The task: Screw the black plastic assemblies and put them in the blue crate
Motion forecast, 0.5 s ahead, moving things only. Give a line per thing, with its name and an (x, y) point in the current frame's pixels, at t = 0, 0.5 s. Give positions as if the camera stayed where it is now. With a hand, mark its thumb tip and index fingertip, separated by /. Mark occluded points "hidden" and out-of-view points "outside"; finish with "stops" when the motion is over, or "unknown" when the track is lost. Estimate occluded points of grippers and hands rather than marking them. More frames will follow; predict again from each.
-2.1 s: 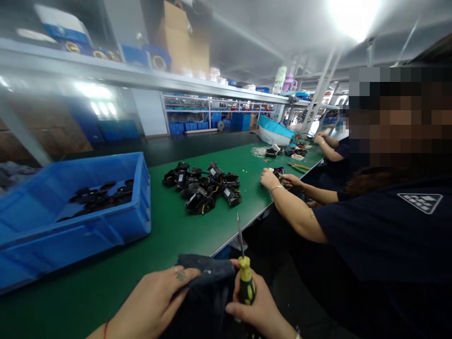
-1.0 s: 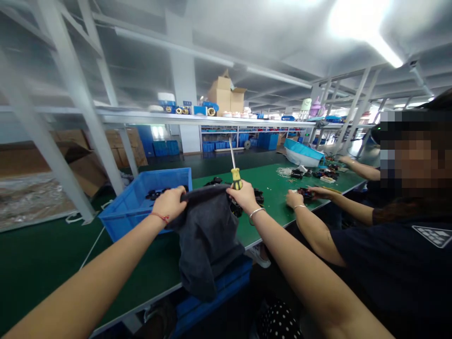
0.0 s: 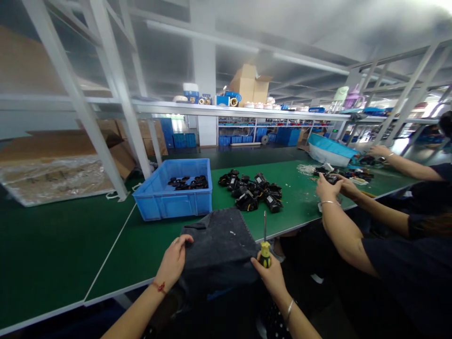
yellow and black screwdriver: (265, 246) (296, 198)
dark grey cloth: (219, 252) (230, 311)
right hand: (251, 255)/(258, 260) (281, 239)/(289, 228)

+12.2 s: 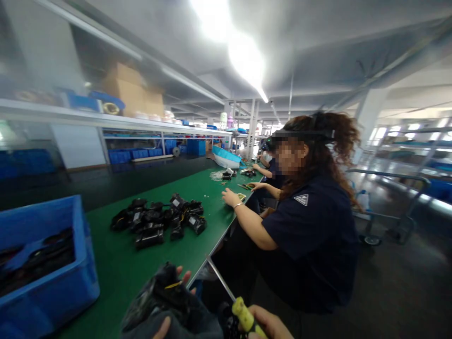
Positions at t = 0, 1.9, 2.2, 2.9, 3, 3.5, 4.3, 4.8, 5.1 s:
yellow and black screwdriver: (239, 307) (211, 328) (215, 330) (210, 317) (218, 327) (216, 325) (218, 331) (222, 309) (225, 296)
dark grey cloth: hidden (167, 306) (169, 304) (175, 308) (175, 307) (173, 309) (176, 307) (176, 303) (174, 302)
black plastic assembly: hidden (183, 291) (183, 292) (190, 295) (190, 297) (189, 298) (188, 297) (188, 292) (186, 291)
right hand: (242, 282)/(235, 290) (215, 201)/(217, 197) (218, 200)/(222, 197) (229, 217)/(221, 222) (219, 200)/(216, 202) (213, 211)/(214, 212) (208, 207)/(222, 210) unknown

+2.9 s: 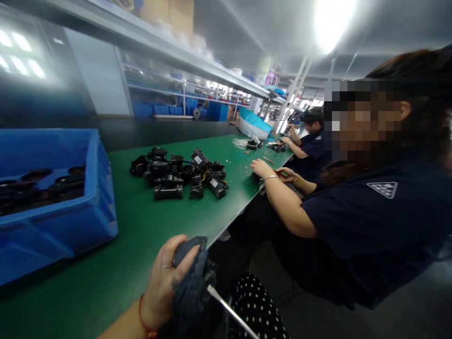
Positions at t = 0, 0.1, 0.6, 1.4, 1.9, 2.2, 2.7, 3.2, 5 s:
yellow and black screwdriver: (239, 319) (240, 321) (244, 330) (234, 314) (243, 296) (249, 285) (259, 265) (264, 301) (245, 250)
dark grey cloth: (189, 287) (189, 286) (187, 291) (191, 290) (190, 280) (188, 280) (190, 272) (188, 274) hidden
black plastic assembly: (208, 276) (207, 278) (207, 281) (207, 281) (205, 270) (203, 270) (203, 261) (200, 265) hidden
left hand: (189, 267)/(195, 253) (186, 266)/(193, 254) (186, 264)/(195, 257) (189, 265)/(197, 255) (192, 261)/(197, 245) (192, 263)/(195, 243) (188, 253)/(194, 233) (184, 256)/(189, 236) unknown
right hand: (268, 193)/(257, 197) (251, 169)/(247, 171) (245, 181)/(246, 183) (232, 176)/(249, 183) unknown

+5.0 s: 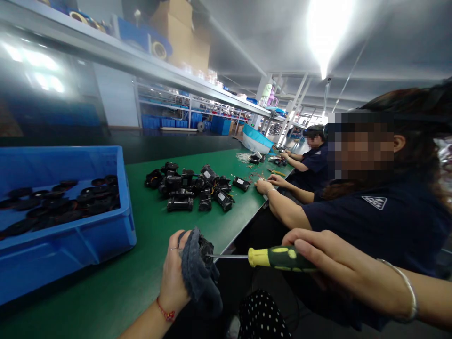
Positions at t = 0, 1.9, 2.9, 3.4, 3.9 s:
yellow and black screwdriver: (258, 257) (260, 261) (107, 187) (137, 200) (217, 229)
dark grey cloth: hidden (178, 275) outside outside (6, 256)
black plastic assembly: hidden (189, 252) (19, 187) (29, 191) (20, 227)
right hand: (287, 244)/(284, 256) (298, 251)/(273, 247) (134, 194)/(134, 201) (151, 202)/(156, 207) (208, 286)/(207, 268)

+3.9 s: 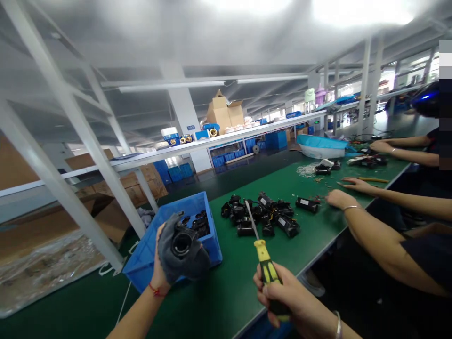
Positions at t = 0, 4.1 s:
yellow and black screwdriver: (262, 251) outside
dark grey cloth: (180, 254) (272, 318)
black plastic assembly: (182, 243) (290, 309)
left hand: (191, 239)/(176, 219) (288, 300)/(281, 300)
right hand: (258, 290)/(260, 281) outside

